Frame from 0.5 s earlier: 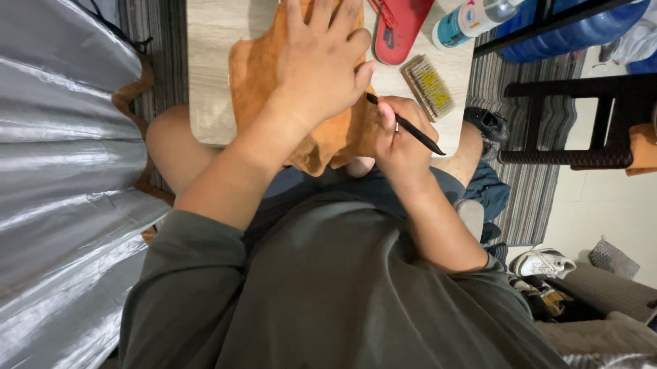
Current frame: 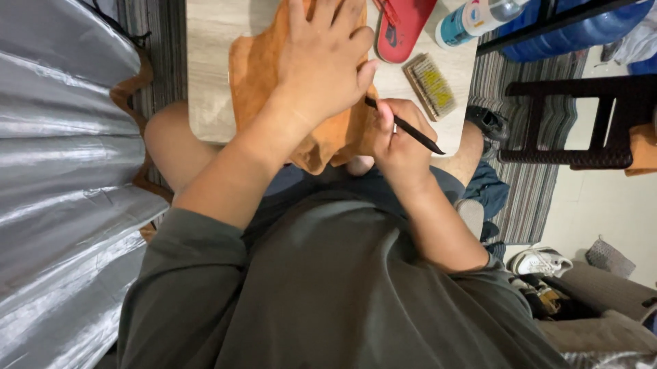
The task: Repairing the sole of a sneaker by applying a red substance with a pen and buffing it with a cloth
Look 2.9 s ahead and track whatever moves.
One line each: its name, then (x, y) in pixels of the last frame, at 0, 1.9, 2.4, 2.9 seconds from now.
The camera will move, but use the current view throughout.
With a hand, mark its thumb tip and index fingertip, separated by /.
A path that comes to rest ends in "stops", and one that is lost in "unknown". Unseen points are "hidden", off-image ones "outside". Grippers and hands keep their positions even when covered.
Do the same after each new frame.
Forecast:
black pen: (406, 126) (395, 98) (397, 83) (386, 88)
left hand: (375, 63)/(363, 39) (367, 62)/(366, 37) (361, 31)/(362, 11) unknown
right hand: (387, 108)/(381, 110) (376, 81)/(375, 87) (373, 77)/(373, 82) (365, 76)/(367, 78)

